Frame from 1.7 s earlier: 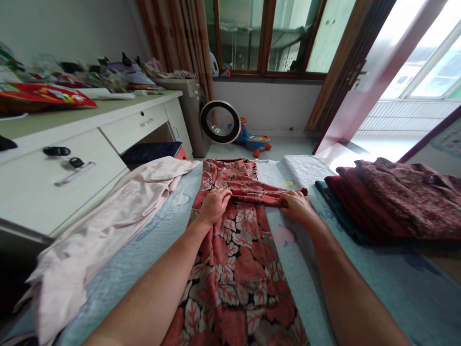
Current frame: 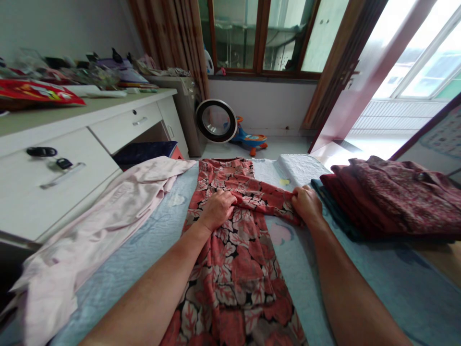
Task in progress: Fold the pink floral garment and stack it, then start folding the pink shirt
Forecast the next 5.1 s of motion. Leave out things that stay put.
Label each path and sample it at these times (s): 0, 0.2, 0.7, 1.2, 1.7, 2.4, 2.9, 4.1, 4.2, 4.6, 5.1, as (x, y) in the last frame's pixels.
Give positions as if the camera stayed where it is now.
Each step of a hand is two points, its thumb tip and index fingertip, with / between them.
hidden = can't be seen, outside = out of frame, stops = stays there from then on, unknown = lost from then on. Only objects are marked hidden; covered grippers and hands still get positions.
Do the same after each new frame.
left hand: (232, 208)/(235, 205) (231, 206)/(234, 206) (233, 206)/(236, 204) (234, 204)/(235, 205) (234, 198)/(235, 200) (234, 203)/(235, 202) (231, 205)/(235, 206) (202, 180)/(207, 180) (201, 177)/(206, 174) (204, 171)/(208, 167) (206, 170)/(210, 170)
right hand: (295, 196)/(291, 197) (298, 189)/(295, 190) (299, 191)/(292, 188) (280, 208)/(279, 211) (281, 208)/(278, 211) (285, 205)/(278, 201) (287, 208)/(284, 214) (263, 203)/(266, 193) (262, 202)/(264, 192) stops

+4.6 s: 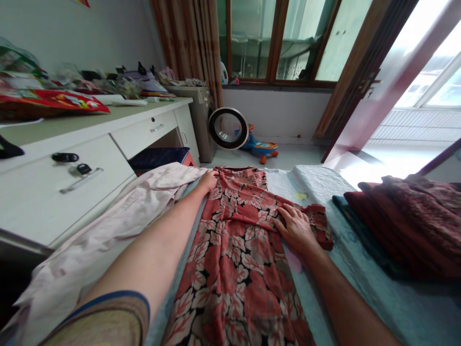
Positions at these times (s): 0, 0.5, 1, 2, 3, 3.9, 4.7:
pink floral garment: (240, 248) (239, 248) (239, 248) (245, 268) (238, 284) (240, 278) (242, 283)
left hand: (215, 180)/(219, 176) (218, 179)/(221, 179) (218, 184)/(221, 182) (212, 325)/(218, 290) (199, 301)/(200, 312) outside/(235, 312) (236, 344)/(240, 308)
right hand: (275, 219)/(276, 209) (274, 219)/(275, 209) (273, 220)/(277, 209) (275, 219)/(278, 206) (223, 311)/(217, 280) (272, 274)/(272, 261) (260, 285)/(251, 265)

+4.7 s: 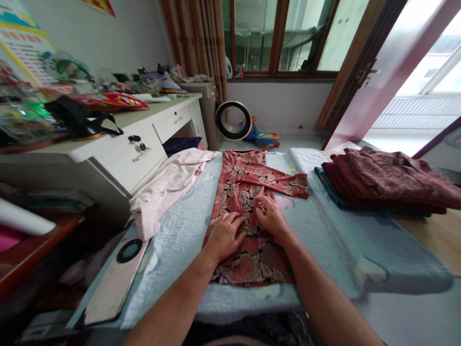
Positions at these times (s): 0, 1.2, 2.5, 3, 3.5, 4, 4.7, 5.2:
left hand: (245, 233)/(246, 220) (246, 239)/(245, 222) (205, 256)/(213, 243) (210, 274)/(213, 250) (209, 274)/(214, 259) (222, 266)/(225, 265) (224, 277)/(222, 255) (210, 273)/(216, 270)
right hand: (258, 209)/(253, 200) (267, 201)/(269, 207) (238, 264)/(228, 262) (236, 246)/(227, 249) (241, 250)/(234, 257) (241, 251)/(227, 255) (232, 268)/(227, 272) (230, 278)/(221, 267)

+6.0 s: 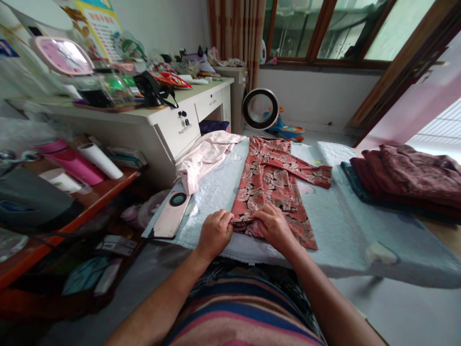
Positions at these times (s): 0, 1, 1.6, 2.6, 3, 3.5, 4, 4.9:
left hand: (229, 223)/(233, 222) (244, 207)/(246, 205) (252, 184)/(256, 179) (252, 151)/(252, 150) (254, 147)/(256, 143) (251, 143)/(253, 142) (259, 147)/(257, 146) (257, 144)/(258, 145)
right hand: (256, 219)/(250, 219) (258, 199)/(253, 198) (261, 175)/(256, 174) (259, 174)/(256, 167) (260, 172)/(258, 164) (259, 173)/(258, 166) (259, 173)/(258, 166) (317, 169)/(316, 172)

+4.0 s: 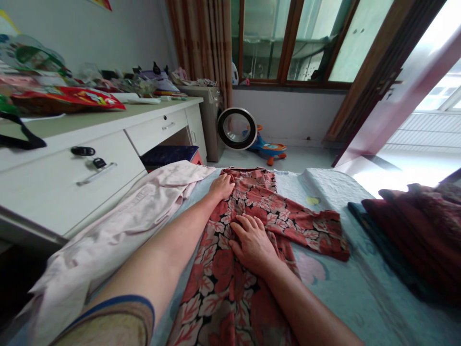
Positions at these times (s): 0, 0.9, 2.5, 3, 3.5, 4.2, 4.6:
pink floral garment: (246, 246) (248, 247) (248, 257) (248, 264) (249, 272) (252, 270) (253, 273)
left hand: (234, 183)/(232, 181) (229, 180)/(232, 180) (240, 180)/(239, 180) (234, 207)/(236, 216) (231, 265)/(233, 250) (212, 297)/(220, 260) outside/(245, 325)
right hand: (230, 242)/(229, 226) (318, 216)/(317, 219) (298, 229)/(295, 231) (230, 267)/(229, 274) (226, 269)/(222, 270) (265, 221)/(261, 220) (260, 230)/(257, 218)

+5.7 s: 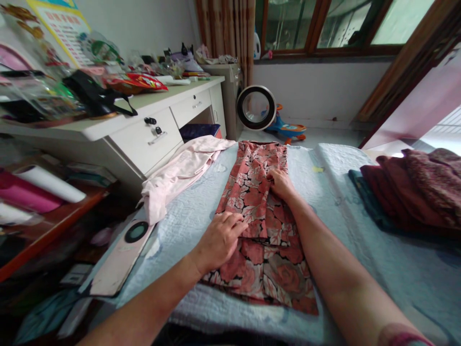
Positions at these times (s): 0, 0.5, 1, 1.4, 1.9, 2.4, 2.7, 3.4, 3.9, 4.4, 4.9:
pink floral garment: (261, 208) (260, 208) (256, 203) stops
left hand: (236, 237)/(248, 231) (239, 225)/(242, 227) (244, 161)/(248, 160) (249, 152)/(251, 153) (246, 151)/(249, 148) (258, 168)/(265, 170) (247, 167)/(253, 170) (257, 171)/(259, 168) (261, 180)/(263, 172) (263, 185)/(264, 172) (258, 175)/(261, 167)
right hand: (269, 182)/(266, 180) (274, 180)/(267, 181) (267, 179)/(268, 180) (268, 178)/(268, 182) (271, 178)/(270, 183) (265, 176)/(265, 180) (268, 178)/(260, 175) (267, 175)/(263, 173) (272, 175)/(270, 174) (278, 179)/(273, 177) (258, 184)/(261, 173)

